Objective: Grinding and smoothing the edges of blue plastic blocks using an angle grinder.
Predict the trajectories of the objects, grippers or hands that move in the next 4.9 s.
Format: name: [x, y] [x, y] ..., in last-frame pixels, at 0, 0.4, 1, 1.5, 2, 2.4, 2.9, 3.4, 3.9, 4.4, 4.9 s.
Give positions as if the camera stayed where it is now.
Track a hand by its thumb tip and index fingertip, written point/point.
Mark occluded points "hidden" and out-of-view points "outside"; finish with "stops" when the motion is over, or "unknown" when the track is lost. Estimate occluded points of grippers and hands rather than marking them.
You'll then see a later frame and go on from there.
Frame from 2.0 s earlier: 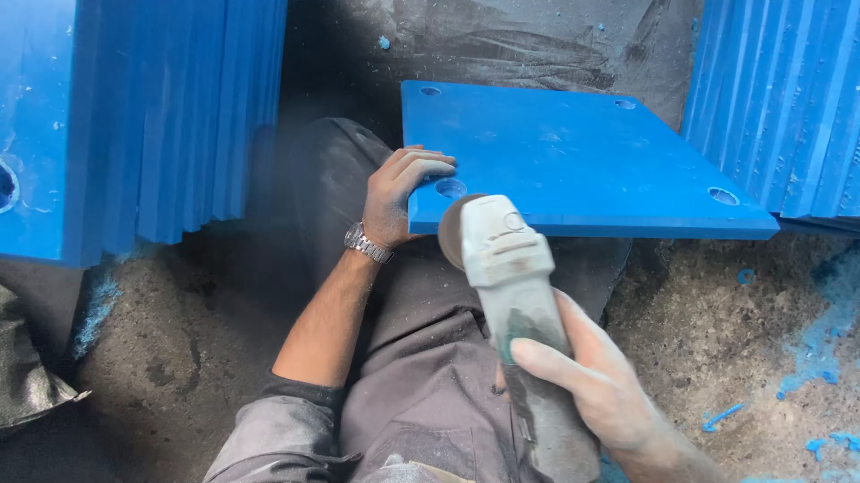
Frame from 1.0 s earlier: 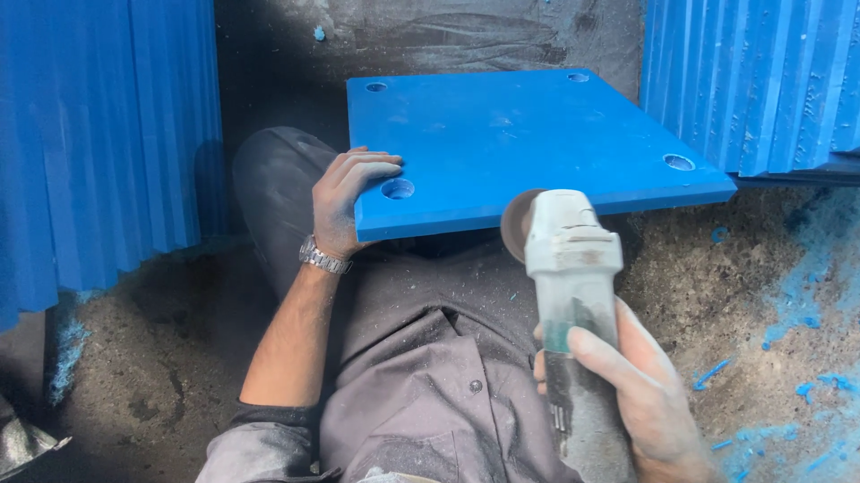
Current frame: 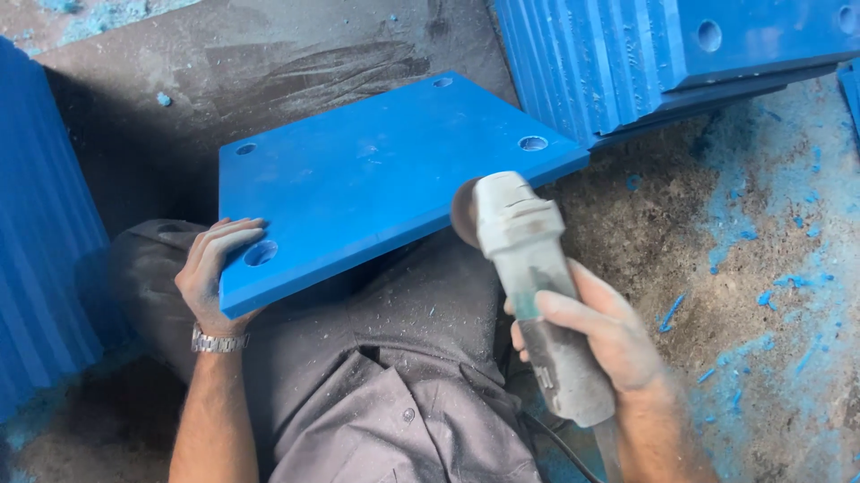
white and grey angle grinder: [535, 282] [635, 236] [653, 245] [648, 295] [642, 305] [593, 297] [592, 280] [551, 288] [349, 386] [383, 360] [640, 267]
blue plastic block with corner holes: [379, 174] [376, 169] [380, 175] [390, 175] [356, 25] [212, 19] outside [343, 80] [316, 145] [315, 151] [330, 169]
left hand: [287, 265]/[257, 230] [284, 269]/[256, 232] [286, 275]/[257, 241] [273, 260]/[254, 251] outside outside [389, 5]/outside [230, 127]/[138, 95] [254, 219]/[173, 186] [265, 235]/[190, 203] [264, 248]/[200, 225]
right hand: [543, 298]/[524, 275] [646, 234]/[619, 226] [668, 242]/[636, 232] [671, 300]/[629, 282] [660, 314]/[627, 297] [607, 301]/[580, 288] [601, 298]/[578, 270] [556, 332]/[530, 274] [358, 461]/[347, 347] [384, 421]/[373, 327] [657, 290]/[623, 249]

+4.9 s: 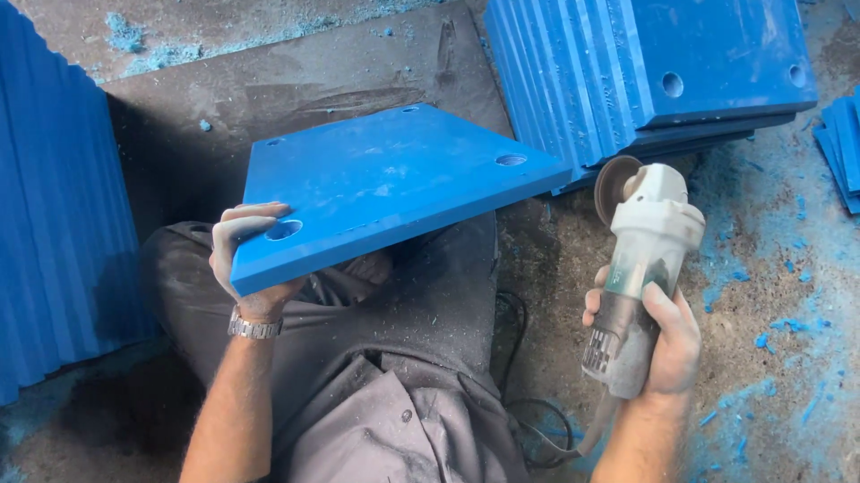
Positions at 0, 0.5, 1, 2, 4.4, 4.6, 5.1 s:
white and grey angle grinder: [641, 271] [420, 374] [455, 369] [630, 287] [600, 265] [602, 256] [598, 256]
blue plastic block with corner holes: [376, 181] [361, 182] [367, 184] [425, 176] [399, 22] [442, 13] [430, 21]
left hand: [317, 244]/[269, 220] [355, 272]/[319, 250] [357, 272]/[324, 254] [354, 277]/[329, 258] [292, 35]/[296, 13] [354, 28]/outside [269, 68]/[170, 55]
right hand: [656, 289]/[626, 257] [442, 420]/[422, 359] [466, 404]/[457, 354] [639, 301]/[617, 280] [568, 297]/[597, 275] [572, 296]/[600, 274] [541, 210]/[548, 203]

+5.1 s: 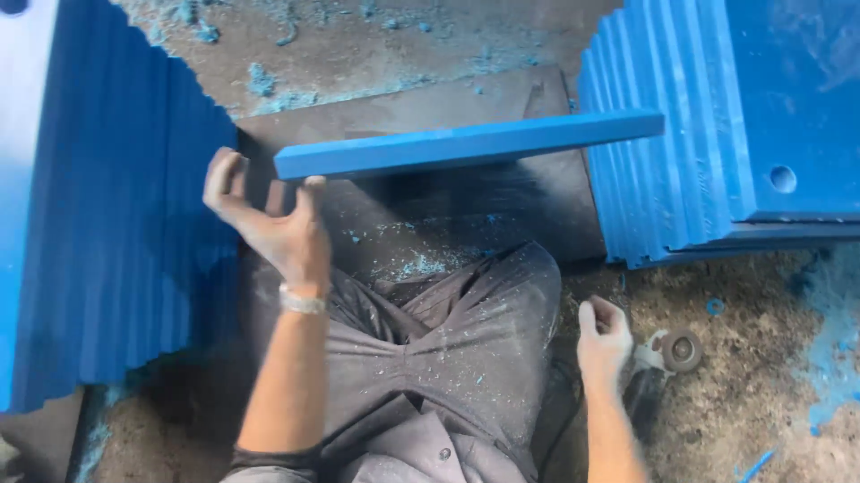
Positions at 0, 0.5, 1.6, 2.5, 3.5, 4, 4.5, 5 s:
blue plastic block with corner holes: [464, 148] [407, 231] outside outside [248, 117] stops
blue plastic block with corner holes: [806, 87] [806, 87] hidden hidden [857, 132] [806, 165] [735, 376] [462, 352]
left hand: [321, 175]/[248, 161] [317, 278]/[312, 272] outside outside [519, 349]/[518, 329] [542, 276]/[538, 275] [555, 74]/[584, 56] [269, 233]/[271, 220]
right hand: [587, 307]/[596, 299] [526, 230]/[512, 228] [203, 274]/[201, 208] outside/[61, 177] [695, 221]/[777, 200] [657, 307]/[696, 287] outside [729, 452]/[671, 409]

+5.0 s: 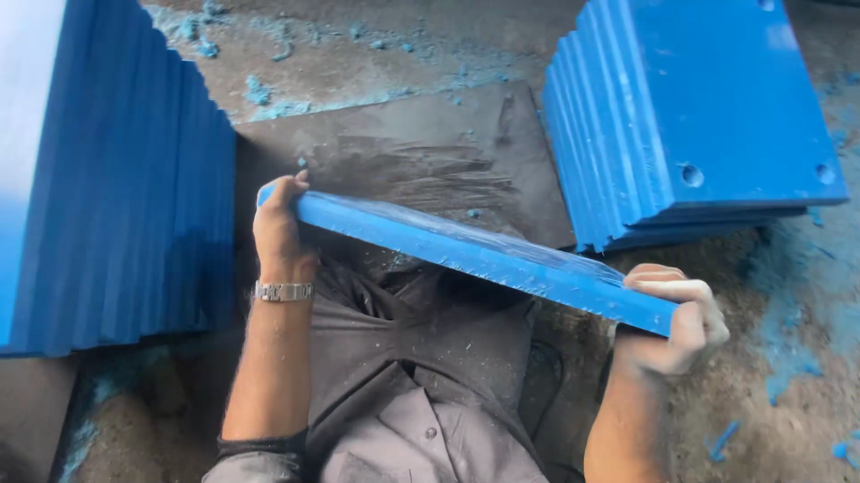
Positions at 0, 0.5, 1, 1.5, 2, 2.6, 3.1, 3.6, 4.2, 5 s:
white and grey angle grinder: [632, 345] [632, 345] [632, 345] [632, 345] [629, 372] [619, 374] [636, 279] [635, 267] [614, 269] [537, 271]
blue plastic block with corner holes: [470, 255] [413, 188] [405, 188] [421, 178] [439, 169] [421, 175] [419, 205] [428, 211] [429, 208] [420, 207]
left hand: [299, 182]/[300, 174] [271, 173]/[253, 175] [440, 200]/[430, 163] [451, 183]/[435, 158] [413, 170]/[398, 146] [385, 190]/[346, 172] [383, 217]/[352, 202] [376, 227]/[348, 210] stops
right hand: [690, 310]/[646, 296] [597, 153]/[565, 171] [590, 152]/[557, 169] [563, 320]/[566, 320] [597, 377]/[636, 391] [601, 389]/[606, 379] [629, 302]/[621, 276] [611, 281]/[629, 260] [588, 290]/[610, 265] [515, 297]/[544, 262]

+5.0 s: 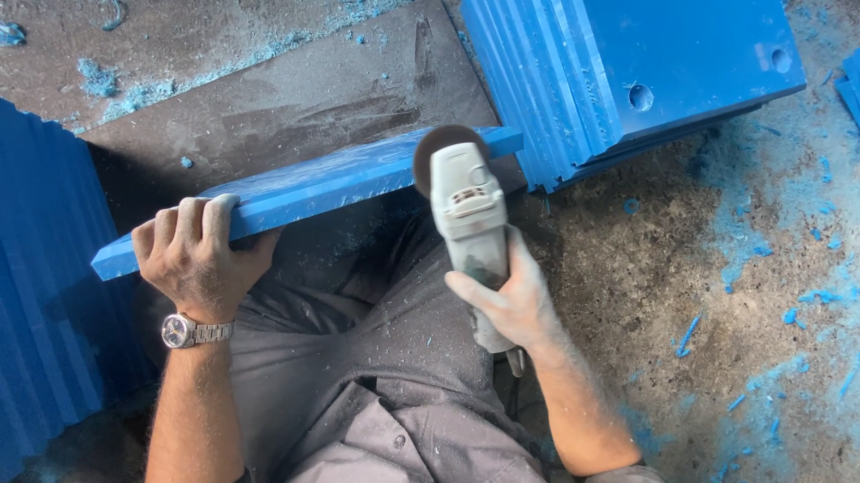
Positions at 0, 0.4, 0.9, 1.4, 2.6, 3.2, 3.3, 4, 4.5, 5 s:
white and grey angle grinder: [474, 241] [541, 226] [410, 256] [339, 271] [429, 227] [355, 276] [405, 254] [287, 311] [208, 346] [272, 362]
blue plastic block with corner holes: [322, 185] [323, 181] [295, 189] [286, 188] [332, 171] [325, 173] [323, 174] [310, 177] [317, 175] [309, 183]
left hand: [268, 217]/[226, 211] [268, 221]/[224, 209] [264, 211]/[212, 202] [261, 207]/[202, 197] [245, 227]/[181, 226] [239, 228]/[182, 229] [243, 228]/[182, 229] [236, 237]/[177, 235] [242, 237]/[188, 232] [254, 248]/[201, 241]
right hand: [455, 278]/[482, 225] [514, 245]/[535, 214] [408, 291]/[435, 239] [357, 303]/[382, 247] [435, 244]/[444, 214] [366, 301]/[384, 261] [405, 273]/[418, 239] [310, 333]/[332, 281] [257, 363]/[281, 290] [319, 383]/[323, 313]

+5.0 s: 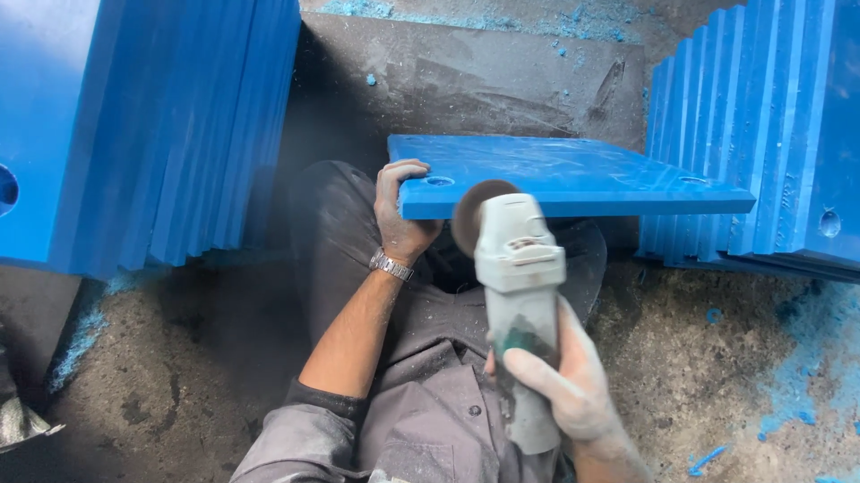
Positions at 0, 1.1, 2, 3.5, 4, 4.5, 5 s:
white and grey angle grinder: [519, 313] [770, 310] [474, 328] [702, 341] [691, 344] [780, 406] [748, 410]
blue plastic block with corner holes: [544, 170] [538, 194] [531, 174] [536, 197] [536, 199] [573, 196] [598, 116]
left hand: [452, 198]/[421, 169] [443, 209]/[415, 195] [445, 223]/[417, 196] [439, 220]/[414, 209] [439, 221]/[417, 210] [475, 226]/[451, 206] [540, 89]/[524, 57]
right hand: [521, 350]/[525, 289] [769, 326]/[750, 303] [475, 359]/[473, 293] [706, 359]/[684, 326] [705, 363]/[684, 333] [786, 421]/[761, 394] [760, 427]/[731, 396]

